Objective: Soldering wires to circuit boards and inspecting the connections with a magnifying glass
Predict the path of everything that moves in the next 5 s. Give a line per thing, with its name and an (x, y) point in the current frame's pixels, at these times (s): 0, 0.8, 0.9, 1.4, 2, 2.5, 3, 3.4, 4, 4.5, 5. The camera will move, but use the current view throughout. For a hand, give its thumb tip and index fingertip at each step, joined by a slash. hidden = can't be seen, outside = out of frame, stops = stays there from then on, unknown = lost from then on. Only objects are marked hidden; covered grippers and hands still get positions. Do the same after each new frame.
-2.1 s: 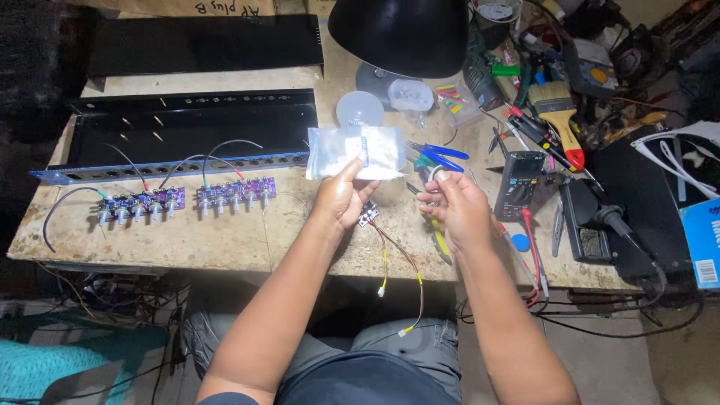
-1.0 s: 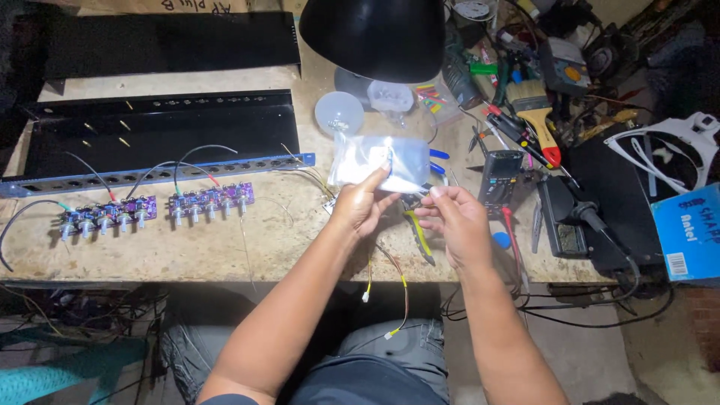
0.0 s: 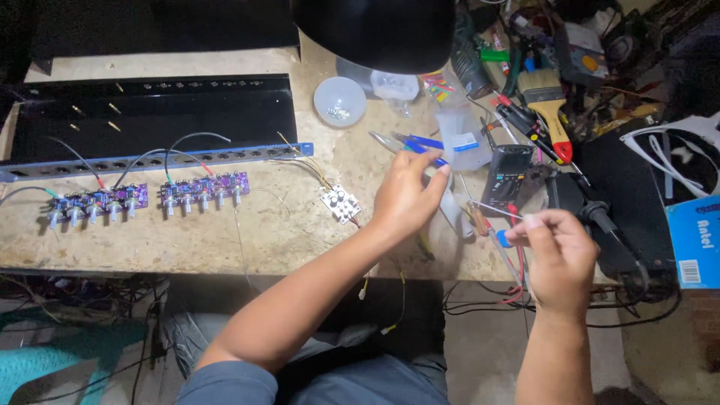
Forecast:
white zip tie: (495, 209) (335, 195) (336, 195) (370, 161) (353, 175) (364, 177) (385, 173) (368, 173) (365, 174) stops
small white circuit board with wires: (340, 202) (321, 214) (324, 214) (331, 210) (346, 208) (347, 213) (353, 214) (356, 216) stops
left hand: (448, 171)/(441, 157) (332, 186)/(331, 192) (335, 187)/(332, 193) (327, 185)/(317, 180) (340, 183)/(329, 170) (344, 193)/(330, 166) (357, 190)/(352, 175) (357, 183)/(355, 171) (358, 182)/(355, 171) (366, 189)/(361, 175) (364, 180)/(358, 172)
right hand: (531, 219)/(529, 223) (349, 219)/(353, 194) (351, 211)/(354, 194) (390, 173)/(387, 176) (378, 193)/(379, 193) (384, 193)/(383, 193) (401, 191)/(401, 189) (380, 176)/(379, 177) (376, 182)/(376, 174) (370, 188)/(369, 173) (369, 191)/(370, 163)

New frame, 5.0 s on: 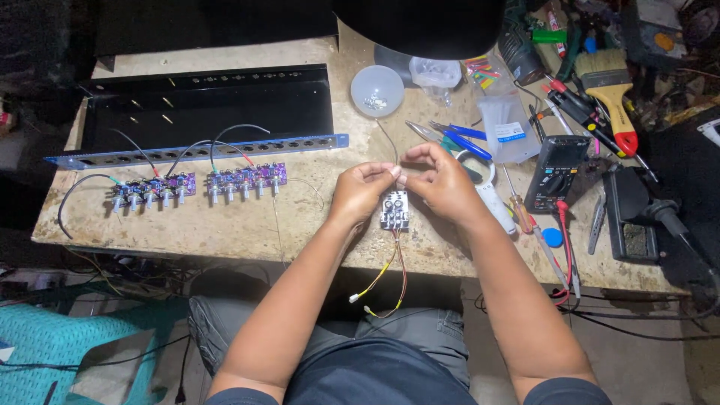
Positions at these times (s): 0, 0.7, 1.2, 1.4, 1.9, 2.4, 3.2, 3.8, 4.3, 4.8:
left hand: (399, 172)/(394, 163) (391, 170)/(387, 163) (391, 168)/(384, 165) (393, 172)/(385, 167) (386, 172)/(369, 159) (390, 178)/(391, 167) (385, 179)/(385, 171) (384, 178)/(383, 170) (386, 179)/(387, 171) (392, 182)/(392, 177)
right hand: (404, 183)/(407, 154) (411, 182)/(416, 169) (411, 165)/(412, 166) (403, 167)/(409, 165) (397, 171)/(402, 166) (390, 173)/(394, 163) (393, 177)/(392, 165) (393, 175)/(387, 170) (388, 172)/(389, 171) (403, 166)/(401, 171)

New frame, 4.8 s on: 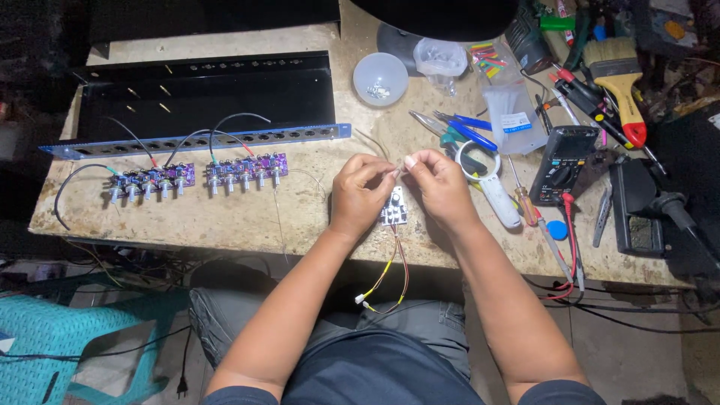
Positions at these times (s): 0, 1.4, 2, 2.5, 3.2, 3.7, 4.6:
white zip tie: (402, 170) (406, 174) (401, 174) (396, 174) (414, 170) (411, 167) (427, 176)
small white circuit board with wires: (394, 207) (399, 210) (400, 210) (401, 209) (398, 211) (397, 209) (408, 218)
blue-handled flush cutters: (467, 127) (467, 127) (467, 127) (467, 127) (487, 104) (438, 201) (431, 212)
left hand: (395, 173)/(395, 167) (397, 183)/(392, 176) (397, 178)/(396, 180) (393, 175)/(390, 177) (393, 187)/(387, 169) (395, 186)/(390, 165) (408, 198)/(399, 177)
right hand: (407, 157)/(405, 162) (411, 164)/(418, 153) (405, 170)/(401, 171) (402, 167)/(399, 176) (503, 106)/(498, 115) (438, 217)/(448, 222) (426, 223)/(435, 233)

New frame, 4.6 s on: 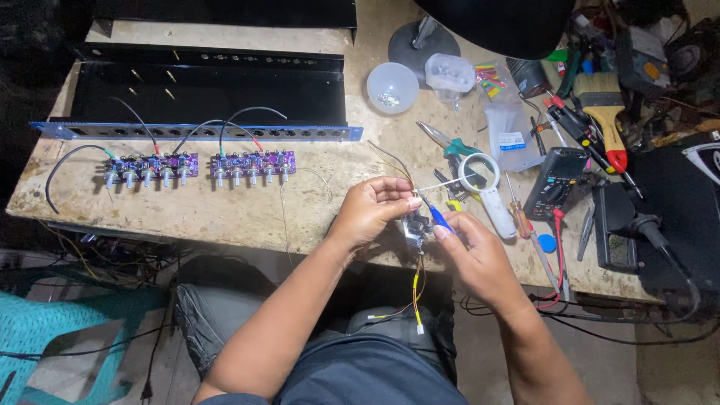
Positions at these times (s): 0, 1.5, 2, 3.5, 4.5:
small white circuit board with wires: (415, 225) (233, 257) (360, 194) (353, 189) (361, 192)
blue-handled flush cutters: (440, 219) (433, 211) (470, 177) stops
left hand: (417, 205)/(408, 184) (210, 248)/(199, 236) (325, 170)/(320, 159) (322, 181)/(326, 181) (335, 229)/(322, 194)
right hand: (437, 230)/(442, 240) (425, 227)/(427, 228) (427, 219)/(401, 206) (429, 199)/(428, 194) (441, 198)/(436, 191)

